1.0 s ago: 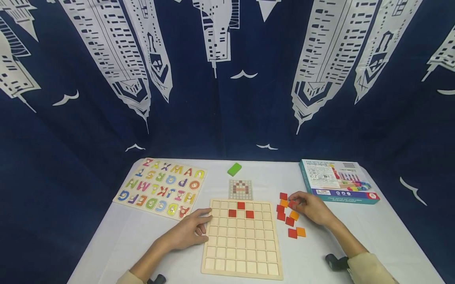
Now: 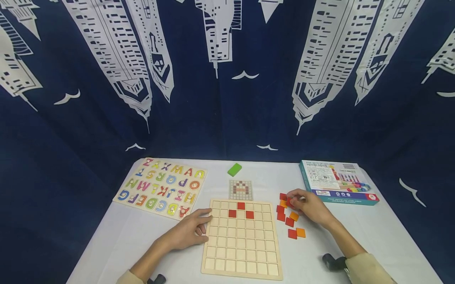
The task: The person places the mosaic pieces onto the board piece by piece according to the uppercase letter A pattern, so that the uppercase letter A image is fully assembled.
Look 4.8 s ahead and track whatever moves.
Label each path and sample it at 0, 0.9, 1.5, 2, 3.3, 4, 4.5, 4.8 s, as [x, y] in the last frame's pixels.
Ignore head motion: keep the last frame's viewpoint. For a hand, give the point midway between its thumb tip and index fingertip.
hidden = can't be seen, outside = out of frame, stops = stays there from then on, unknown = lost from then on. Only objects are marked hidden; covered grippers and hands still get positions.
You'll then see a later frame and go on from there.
red square mosaic tile: [289, 202] [270, 205] [255, 207] [241, 213] [223, 221] stops
right hand: [292, 200] [274, 202] [259, 203] [245, 210] [228, 219] stops

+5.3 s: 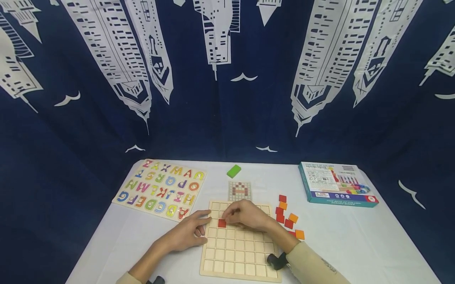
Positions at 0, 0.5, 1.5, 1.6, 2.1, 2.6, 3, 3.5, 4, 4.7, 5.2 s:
red square mosaic tile: [280, 219] [280, 219] [280, 219] [280, 219] [280, 220] [280, 220] [278, 220] [279, 218] [274, 220] [265, 224] [259, 225]
right hand: [230, 219] [250, 210] [283, 215] [284, 215] [282, 219] [282, 219] [282, 217] [282, 215] [277, 216] [267, 221] [262, 222]

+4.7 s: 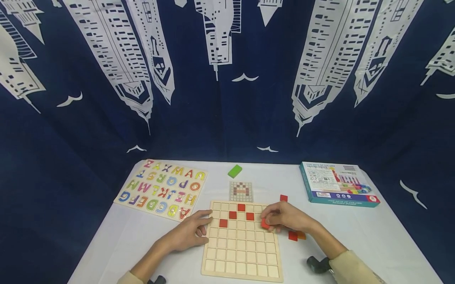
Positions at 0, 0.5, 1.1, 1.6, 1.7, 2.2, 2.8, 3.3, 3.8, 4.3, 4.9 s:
red square mosaic tile: [266, 224] [260, 224] [254, 223] [247, 222] [245, 222] [236, 224] [228, 227] [224, 230] stops
right hand: [269, 221] [263, 222] [256, 219] [251, 219] [250, 218] [240, 220] [233, 223] [228, 227] [227, 229] [227, 230] [229, 227]

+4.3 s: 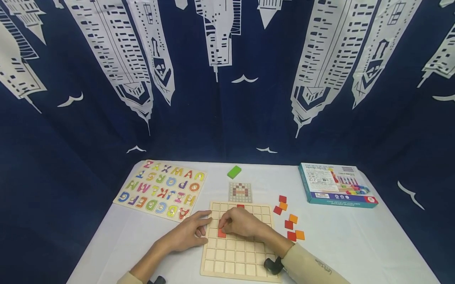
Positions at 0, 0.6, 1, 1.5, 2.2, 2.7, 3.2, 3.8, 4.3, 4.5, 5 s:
right hand: [226, 231] [228, 228] [231, 228] [241, 228] [271, 213] [282, 206] [281, 211] [281, 212] [281, 210] [281, 208] [273, 211]

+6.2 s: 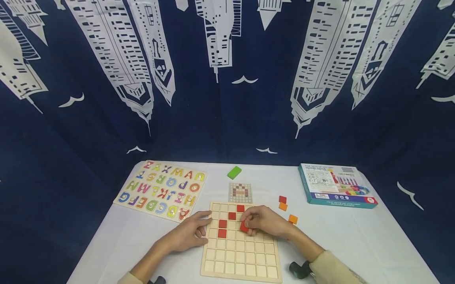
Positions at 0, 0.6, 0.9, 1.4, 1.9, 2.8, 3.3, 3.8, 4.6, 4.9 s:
red square mosaic tile: [245, 227] [229, 238] [224, 240] [221, 241] stops
right hand: [248, 224] [233, 234] [229, 236] [224, 238] [224, 241] [225, 241] [225, 240] [232, 233] [271, 213] [279, 209]

